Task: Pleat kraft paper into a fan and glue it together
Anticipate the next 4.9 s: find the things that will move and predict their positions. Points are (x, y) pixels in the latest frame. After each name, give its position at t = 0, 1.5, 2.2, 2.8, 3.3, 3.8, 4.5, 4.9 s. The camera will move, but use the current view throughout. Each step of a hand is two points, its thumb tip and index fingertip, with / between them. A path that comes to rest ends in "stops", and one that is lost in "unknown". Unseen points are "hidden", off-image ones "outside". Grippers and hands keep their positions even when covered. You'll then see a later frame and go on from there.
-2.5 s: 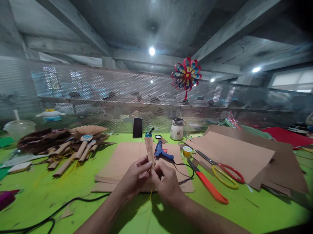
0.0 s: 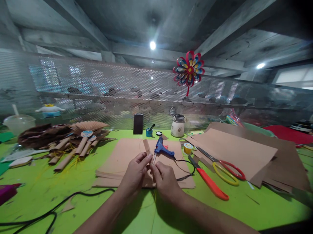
pleated kraft paper fan: (148, 153) (148, 156) (148, 156) (148, 156) (146, 159) (146, 159) (145, 162) (144, 163)
yellow string: (155, 196) (154, 199) (154, 201) (154, 201) (153, 203) (154, 203) (153, 204) (153, 207)
left hand: (154, 156)/(153, 156) (148, 164)/(152, 154) (153, 156)/(152, 159) (147, 153)/(153, 151) (149, 152)/(149, 156) (145, 152)/(152, 152) (148, 153)/(148, 153) (147, 153)/(146, 153)
right hand: (153, 166)/(152, 175) (152, 169)/(152, 177) (151, 170)/(152, 180) (152, 170)/(151, 178) (149, 175)/(150, 185) (149, 173)/(150, 183) (148, 176)/(151, 185) (147, 175)/(151, 185)

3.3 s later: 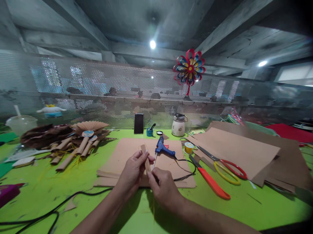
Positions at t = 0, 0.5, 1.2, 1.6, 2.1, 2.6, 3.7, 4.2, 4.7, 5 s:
pleated kraft paper fan: (146, 159) (147, 158) (145, 161) (144, 163) (143, 166) (141, 168) (149, 167) (147, 171) (145, 169) (143, 169)
yellow string: (154, 203) (155, 203) (154, 203) (154, 207) (152, 204) (147, 207) (157, 216) (153, 213) (155, 214) (151, 212)
left hand: (150, 152)/(149, 156) (146, 152)/(152, 151) (149, 153)/(148, 153) (147, 153)/(146, 153) (143, 150)/(145, 149) (145, 150)/(150, 148) (154, 155)/(151, 155) (149, 153)/(148, 154) (145, 151)/(149, 151) (144, 151)/(149, 152)
right hand: (150, 175)/(151, 185) (150, 172)/(151, 182) (149, 175)/(152, 185) (148, 175)/(152, 185) (153, 166)/(149, 180) (153, 164)/(154, 173) (152, 170)/(152, 178) (155, 166)/(150, 170) (157, 166)/(152, 165) (159, 166)/(153, 163)

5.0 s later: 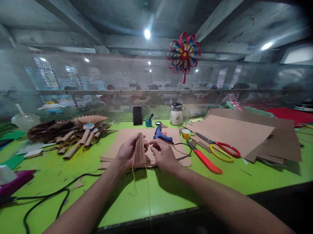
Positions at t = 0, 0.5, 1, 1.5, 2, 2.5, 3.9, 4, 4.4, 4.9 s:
pleated kraft paper fan: (139, 151) (141, 153) (142, 154) (140, 152) (138, 145) (135, 149) (131, 140) (132, 139) (133, 143) (138, 145)
yellow string: (148, 186) (146, 188) (149, 190) (150, 188) (141, 182) (148, 187) (145, 175) (145, 174) (99, 124) (155, 184)
left hand: (140, 136)/(145, 137) (143, 138)/(149, 141) (150, 145)/(153, 142) (143, 138)/(146, 140) (146, 137)/(143, 127) (138, 132)/(137, 129) (138, 133)/(133, 123) (135, 132)/(132, 121) (82, 119)/(89, 112) (76, 189)/(76, 217)
right hand: (154, 148)/(148, 146) (155, 144)/(150, 143) (158, 142)/(154, 136) (155, 141)/(153, 142) (147, 145)/(150, 148) (137, 164)/(137, 159) (145, 155)/(141, 157) (146, 154)/(143, 157) (149, 154)/(149, 158) (152, 155)/(153, 156)

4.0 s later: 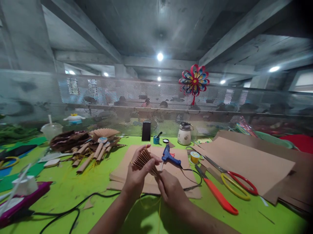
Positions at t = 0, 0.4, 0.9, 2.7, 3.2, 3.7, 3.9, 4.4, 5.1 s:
pleated kraft paper fan: (147, 163) (146, 164) (149, 166) (139, 206) (143, 211) (140, 192) (141, 192) (144, 195) (152, 189)
yellow string: (159, 205) (120, 144) (164, 215) hidden hidden hidden hidden hidden hidden
left hand: (154, 159)/(150, 146) (109, 140)/(114, 134) (97, 213)/outside (153, 205)/(152, 199) (155, 202)/(153, 197) (144, 180)/(142, 174) (144, 180)/(143, 175) (146, 185)/(144, 180) (150, 232)/(150, 215)
right hand: (159, 180)/(155, 181) (160, 179)/(159, 182) (162, 179)/(163, 180) (204, 164)/(204, 167) (124, 153)/(97, 159) (158, 226)/(152, 201) (157, 221)/(153, 195) (162, 218)/(156, 213) (173, 214)/(167, 211)

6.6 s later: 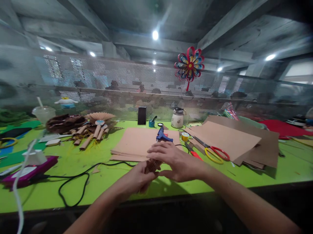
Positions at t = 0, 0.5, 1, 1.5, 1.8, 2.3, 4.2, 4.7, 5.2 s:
pleated kraft paper fan: (150, 173) (150, 171) (179, 149) (187, 160) (186, 167) (188, 170) (195, 136) (174, 150) (169, 154)
yellow string: hidden hidden (164, 162) (147, 158) (148, 179) (141, 186) hidden (181, 167) (189, 174)
left hand: (162, 175)/(158, 176) (160, 175)/(152, 182) (159, 161)/(165, 166) (142, 155)/(144, 161) (141, 150)/(138, 164) (138, 152)/(132, 167) (139, 146)/(136, 144) (179, 155)/(179, 153) (180, 158)/(178, 155)
right hand: (159, 175)/(149, 161) (162, 166)/(167, 173) (194, 148)/(198, 152) (204, 164)/(205, 166) (205, 170)/(204, 173) (212, 177)/(211, 180) (205, 143)/(203, 149) (186, 161)/(189, 168) (188, 168)/(184, 159)

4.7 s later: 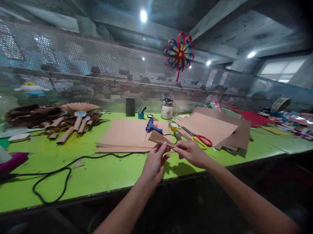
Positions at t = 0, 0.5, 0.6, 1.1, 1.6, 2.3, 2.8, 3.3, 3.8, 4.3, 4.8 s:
pleated kraft paper fan: (162, 140) (157, 143) (154, 142) (148, 143) (147, 141) (141, 136) (142, 132) (149, 119) (146, 113) (134, 119) (134, 123)
yellow string: (169, 155) (176, 160) (176, 160) (164, 165) (166, 167) (161, 167) (179, 181) (166, 147) (163, 146) (156, 145) (151, 150)
left hand: (167, 144)/(167, 142) (168, 147)/(166, 144) (165, 145)/(163, 142) (159, 146)/(157, 144) (158, 143)/(157, 142) (151, 139)/(148, 139) (153, 136)/(151, 135) (160, 124)/(158, 124) (156, 118)/(155, 117) (140, 122)/(139, 120) (143, 128)/(144, 126)
right hand: (174, 149)/(176, 155) (175, 154)/(172, 147) (181, 151)/(178, 146) (164, 157)/(164, 160) (174, 156)/(176, 162) (189, 172)/(190, 181) (200, 175)/(195, 188) (183, 150)/(180, 152) (166, 149)/(158, 151) (170, 156)/(168, 160) (182, 159)/(179, 158)

